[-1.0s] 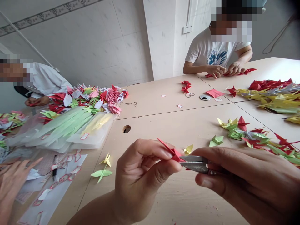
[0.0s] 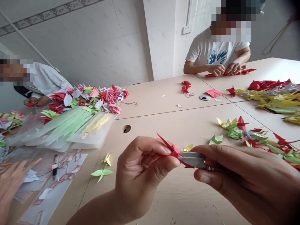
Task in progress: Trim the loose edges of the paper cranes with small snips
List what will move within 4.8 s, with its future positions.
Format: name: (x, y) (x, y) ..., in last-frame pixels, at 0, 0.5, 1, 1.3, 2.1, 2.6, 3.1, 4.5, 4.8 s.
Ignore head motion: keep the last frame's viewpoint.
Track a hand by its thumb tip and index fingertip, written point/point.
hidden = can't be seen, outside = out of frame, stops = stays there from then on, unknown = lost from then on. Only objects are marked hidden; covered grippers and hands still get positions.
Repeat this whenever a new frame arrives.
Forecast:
red paper crane: (175, 152) (175, 151) (177, 152) (176, 155) (179, 164) (180, 168) (181, 167) (183, 162) (182, 163)
small metal snips: (198, 161) (198, 161) (199, 162) (202, 157) (203, 167) (208, 169) (207, 167) (209, 162) (208, 166)
left hand: (193, 165)/(176, 156) (193, 167)/(175, 156) (194, 169)/(173, 157) (187, 161)/(170, 156) (188, 164)/(175, 154) (188, 153)/(178, 156) (191, 148)/(179, 154) (181, 158)/(177, 155) (189, 162)/(175, 152)
right hand: (190, 168)/(184, 168) (192, 167)/(185, 169) (190, 167)/(189, 175) (195, 161)/(192, 169) (197, 171)/(192, 173) (194, 188)/(190, 173) (204, 167)/(195, 170) (194, 204)/(195, 177) (198, 178)/(195, 170)

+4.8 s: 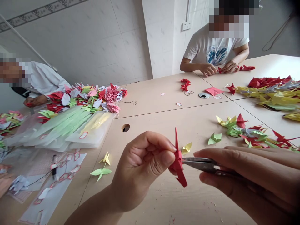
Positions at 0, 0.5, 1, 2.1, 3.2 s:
left hand: (185, 162)/(171, 151) (188, 149)/(171, 155) (184, 151)/(170, 154) (178, 156)/(175, 156) (184, 160)/(170, 156)
right hand: (195, 177)/(193, 169) (198, 165)/(192, 172) (204, 171)/(206, 178) (200, 171)/(194, 160) (191, 189)/(191, 171)

